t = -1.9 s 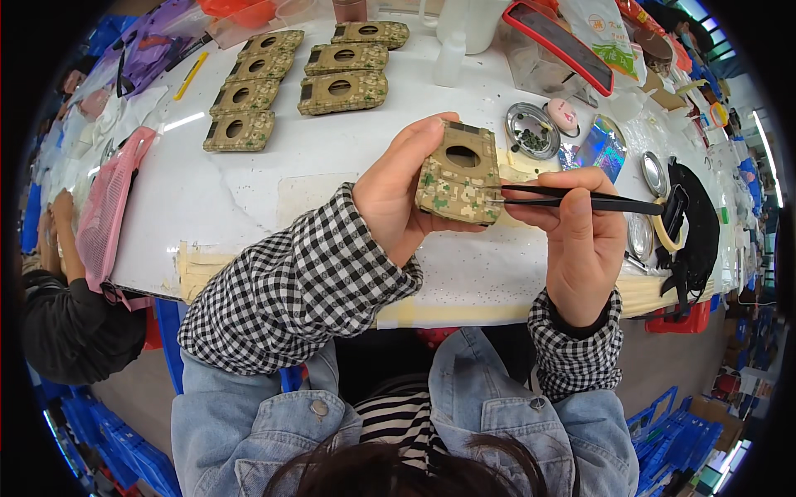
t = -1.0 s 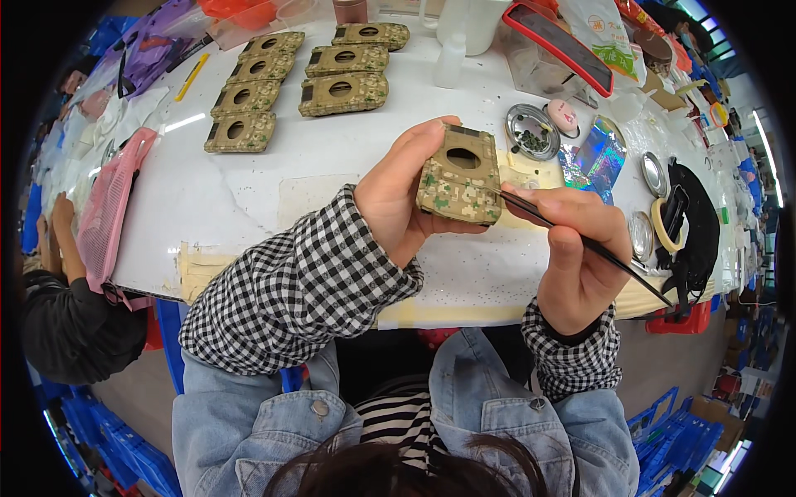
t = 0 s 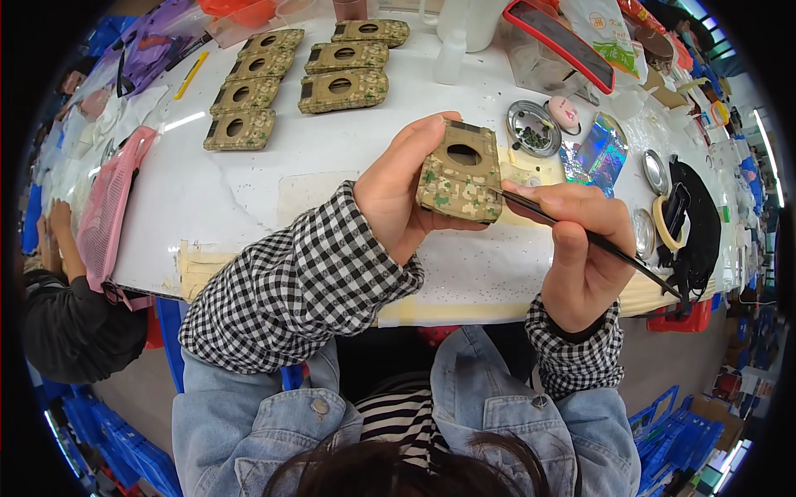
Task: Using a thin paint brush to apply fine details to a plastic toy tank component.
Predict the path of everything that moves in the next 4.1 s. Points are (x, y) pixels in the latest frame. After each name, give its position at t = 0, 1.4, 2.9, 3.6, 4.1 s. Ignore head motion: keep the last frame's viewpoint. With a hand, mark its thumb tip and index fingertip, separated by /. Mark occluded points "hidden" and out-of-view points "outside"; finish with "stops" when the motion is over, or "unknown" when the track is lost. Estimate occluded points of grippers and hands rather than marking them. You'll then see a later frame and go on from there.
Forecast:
camouflage toy tank hull: (460, 173) (461, 173) hidden (449, 165) (444, 163)
black tweezers: (587, 236) (589, 234) (589, 233) (655, 228) (653, 223)
right hand: (550, 226)/(546, 204) (560, 223)/(548, 204) (549, 224)/(548, 202) (652, 223)/(637, 187) (659, 214)/(638, 184)

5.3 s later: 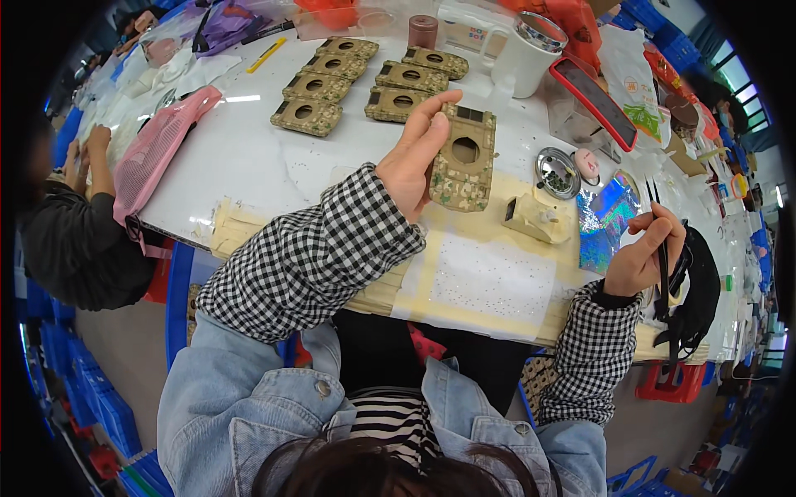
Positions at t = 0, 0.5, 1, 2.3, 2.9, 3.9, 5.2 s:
camouflage toy tank hull: (463, 159) (430, 171) (259, 156) (233, 164) stops
camouflage toy tank hull: (306, 116) (306, 116) (306, 116) (306, 116) (313, 117) (432, 233) (489, 157)
black tweezers: (662, 248) (666, 239) (661, 262) hidden (656, 343) (538, 300) (594, 241)
left hand: (439, 111)/(460, 100) (409, 136)/(415, 126) (247, 147)/(236, 138) (179, 222)/(164, 208) (298, 137)/(302, 115) (389, 244)/(399, 229) (465, 118)/(495, 139)
right hand: (665, 221)/(654, 206) (671, 215)/(660, 202) (669, 251)/(656, 230) (707, 369)/(708, 329) (665, 323)/(665, 306) (452, 322)/(524, 289) (568, 220)/(575, 204)

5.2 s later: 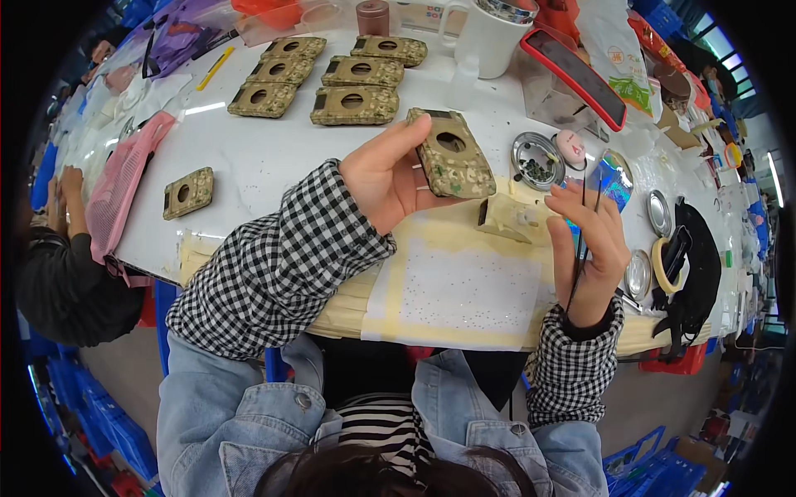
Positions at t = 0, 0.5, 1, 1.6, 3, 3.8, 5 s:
camouflage toy tank hull: (451, 153) (453, 161) (475, 189) (479, 203) (475, 200) (473, 202) (467, 192)
black tweezers: (581, 242) (566, 249) (643, 291) (579, 255) (612, 264) (581, 255) (591, 245)
thin applicator stick: hidden hidden hidden (509, 225) hidden (520, 224) (548, 214)
left hand: (417, 111)/(459, 129) (420, 119)/(460, 133) (445, 140)/(467, 141) (456, 153)/(481, 153) (453, 150)/(471, 152) (459, 153)/(470, 158) (445, 144)/(464, 147)
right hand: (549, 218)/(558, 200) (534, 227)/(542, 211) (613, 265)/(614, 243) (541, 227)/(542, 216) (592, 219)/(590, 216) (554, 219)/(550, 210) (569, 209)/(574, 208)

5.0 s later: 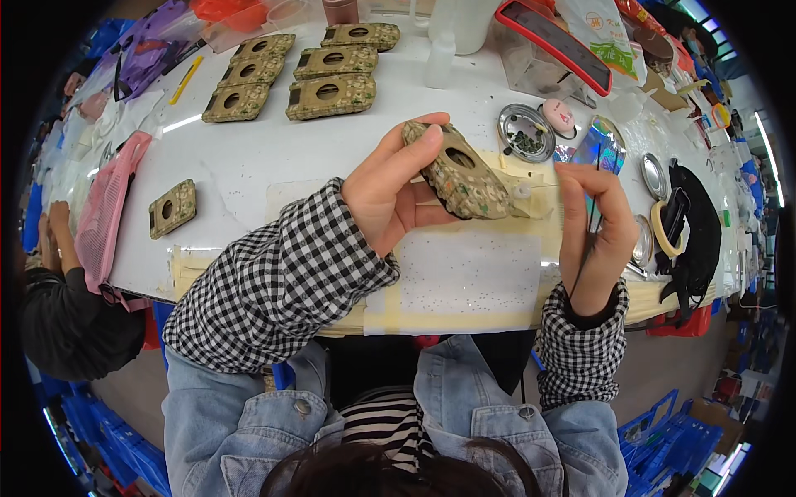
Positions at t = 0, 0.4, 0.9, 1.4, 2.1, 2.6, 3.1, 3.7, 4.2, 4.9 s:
camouflage toy tank hull: (458, 170) (450, 153) (447, 145) (446, 144) (449, 149) (451, 148) (451, 148) (451, 148) (445, 150) (450, 161)
black tweezers: (592, 214) (589, 226) (537, 313) (505, 282) (494, 283) (492, 283) (494, 281) (496, 280) (565, 279) (573, 214)
left hand: (429, 122)/(450, 125) (414, 113)/(437, 112) (406, 109)/(437, 106) (407, 109)/(438, 104) (420, 111)/(437, 106) (422, 112)/(435, 107) (422, 112)/(435, 108) (420, 112)/(436, 108) (411, 111)/(435, 107) (428, 121)/(434, 111)
right hand: (566, 178)/(571, 177) (552, 189)/(568, 157) (508, 321)/(528, 260) (463, 283)/(462, 275) (452, 289)/(450, 276) (451, 290)/(447, 276) unknown

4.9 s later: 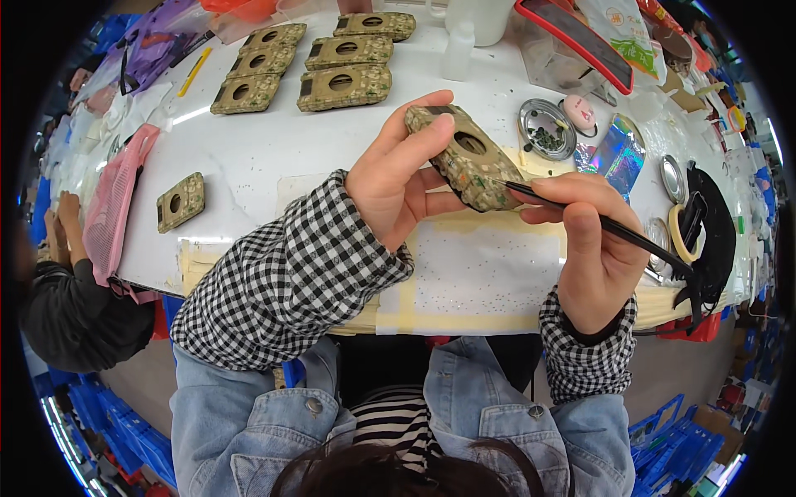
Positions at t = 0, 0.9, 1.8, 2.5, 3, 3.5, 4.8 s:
right hand: (561, 204)/(543, 183) (549, 201)/(536, 182) (548, 206)/(537, 183) (543, 207)/(534, 185) (540, 210)/(535, 186) unknown

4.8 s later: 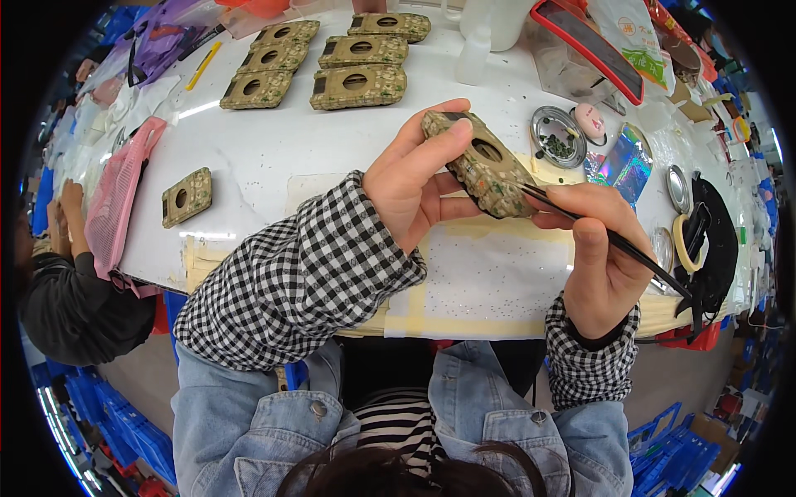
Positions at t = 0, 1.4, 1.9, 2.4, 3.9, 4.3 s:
black tweezers: (604, 232) (595, 263) (588, 263) hidden (644, 260) (598, 243)
left hand: (465, 120)/(467, 112) (450, 113)/(482, 118) (449, 112)/(479, 118) (459, 115)/(474, 118) (443, 113)/(474, 117) (439, 112)/(475, 119)
right hand: (572, 219)/(560, 190) (543, 242)/(550, 193) (530, 241)/(536, 194) unknown

